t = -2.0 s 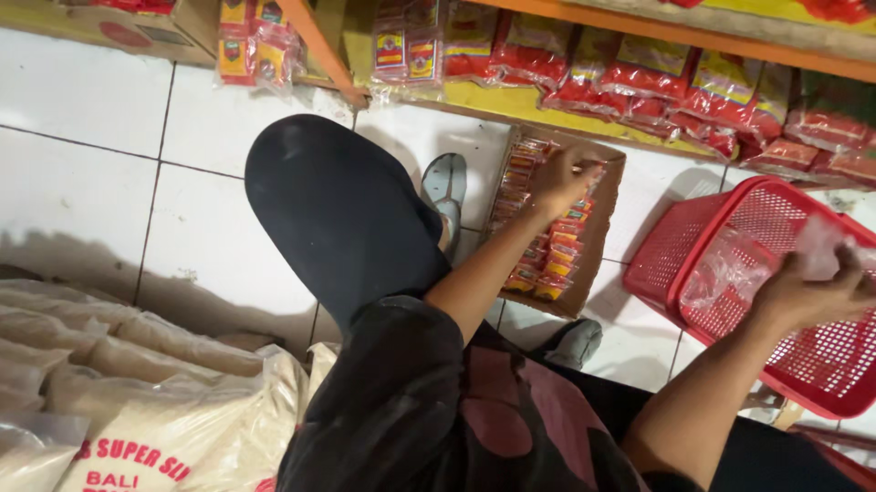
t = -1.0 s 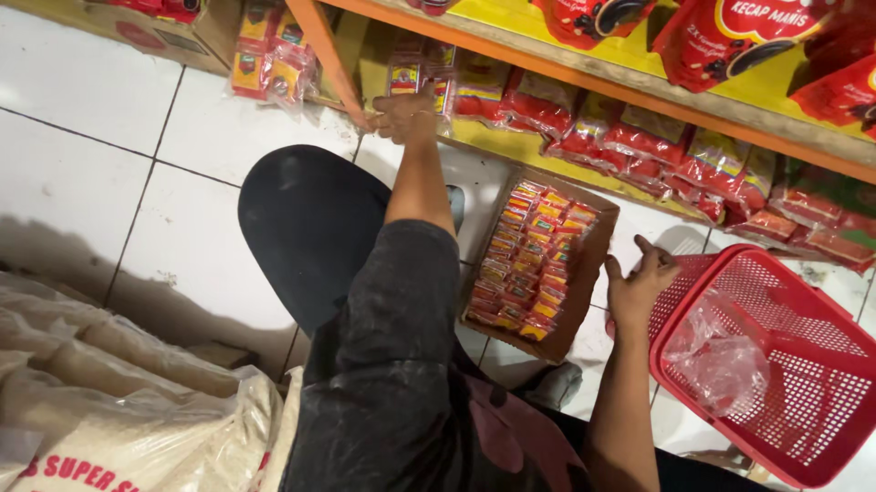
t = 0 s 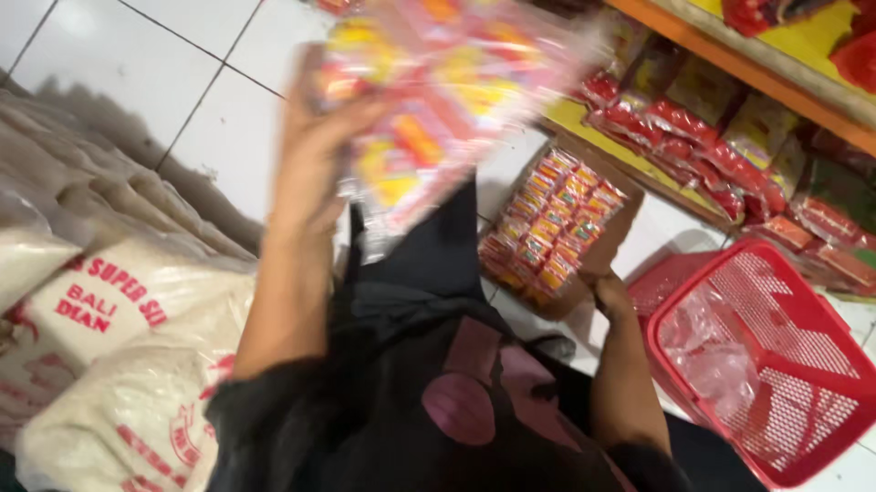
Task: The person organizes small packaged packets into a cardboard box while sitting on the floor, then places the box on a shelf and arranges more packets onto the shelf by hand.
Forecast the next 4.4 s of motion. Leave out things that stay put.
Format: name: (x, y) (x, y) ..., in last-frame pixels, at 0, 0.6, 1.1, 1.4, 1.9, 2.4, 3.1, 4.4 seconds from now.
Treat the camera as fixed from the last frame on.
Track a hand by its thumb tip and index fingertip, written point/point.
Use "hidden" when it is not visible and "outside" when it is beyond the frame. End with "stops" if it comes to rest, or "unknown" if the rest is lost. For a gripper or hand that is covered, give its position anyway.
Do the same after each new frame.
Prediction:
cardboard box of small packets: (561, 228) (566, 252) (592, 250) (616, 226) (566, 95) (491, 8) (438, 12) outside
clear pack of pink and yellow sachets: (438, 102) outside (382, 10) (372, 18) (361, 48) (318, 19) outside outside
red plastic basket with wrappers: (753, 362) (753, 362) (753, 362) (753, 362) (753, 362) (753, 362) (753, 362) (778, 272)
left hand: (377, 113)/(345, 54) (355, 11)/outside (350, 10)/outside (339, 36)/(327, 22) (325, 62)/(319, 64) (279, 34)/(277, 42) (292, 9)/(288, 11) (375, 3)/outside
right hand: (587, 275)/(580, 267) (602, 310)/(589, 303) (645, 331)/(636, 321) (694, 328)/(684, 316) (684, 153)/(670, 152) outside outside (658, 229)/(704, 240)

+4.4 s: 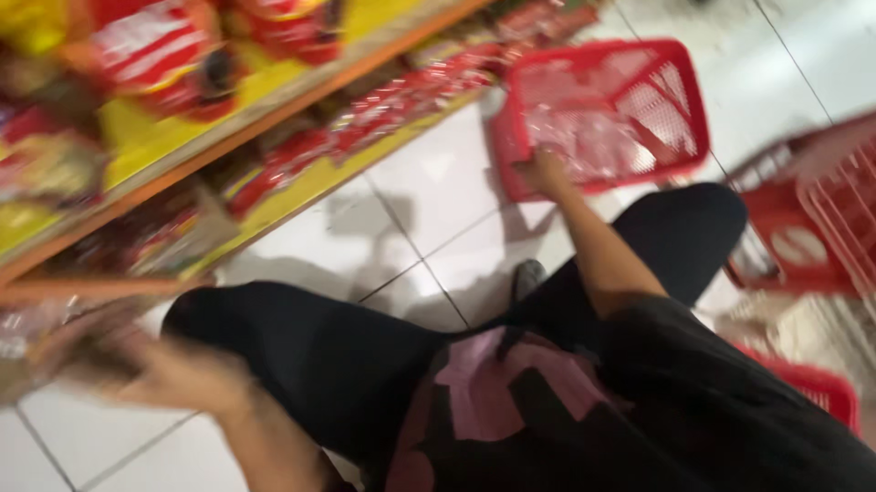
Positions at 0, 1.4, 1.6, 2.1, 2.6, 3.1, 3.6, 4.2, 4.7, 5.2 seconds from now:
red plastic basket with wrappers: (602, 116) (597, 132) (589, 151) (597, 146) (586, 161) (578, 157) (563, 165) (601, 156) (689, 235) (810, 353)
empty red plastic basket: (808, 390) (808, 390) (808, 390) (808, 390) (808, 390) (808, 390) (808, 390) (808, 390) (732, 417) (704, 441)
torn cardboard strip: hidden (766, 179) (738, 213) (775, 241) (569, 166) (469, 207) stops
red basket handle: hidden hidden outside outside outside (771, 153) (734, 171) (737, 438) hidden hidden
left hand: (129, 312)/(77, 320) (442, 192)/(439, 166) (448, 190)/(442, 164) (457, 171)/(455, 148) (460, 186)/(458, 168) (456, 179)/(449, 162) (444, 178)/(439, 165) (450, 193)/(448, 179) (539, 202)/(536, 190) (700, 289)/(695, 288)
right hand: (511, 161)/(544, 134) (776, 267)/(786, 265) (728, 233)/(777, 227) (823, 225)/(830, 225) (607, 208)/(607, 185) (728, 224)/(738, 219) (744, 235)/(735, 237) outside outside (647, 456)/(628, 449)

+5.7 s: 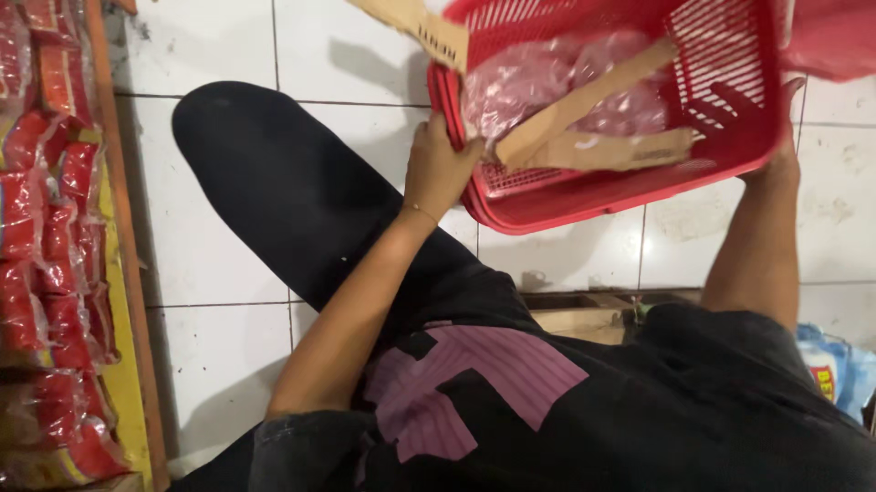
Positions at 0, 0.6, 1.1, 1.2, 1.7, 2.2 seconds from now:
red plastic basket with wrappers: (616, 102) (588, 152) (510, 143) (504, 139) (402, 152) (354, 170)
empty red plastic basket: (602, 216) (582, 272) (473, 295) (452, 298) (342, 299) (377, 301)
left hand: (479, 144)/(447, 118) (488, 170)/(482, 166) (395, 132)/(379, 128) (386, 152)/(357, 128) (275, 191)/(233, 168) (335, 276)/(337, 277)
right hand: (796, 87)/(726, 76) (674, 161)/(662, 150) (605, 202)/(605, 176) (592, 200)/(590, 174) (499, 157)/(502, 139) (421, 97)/(429, 88)

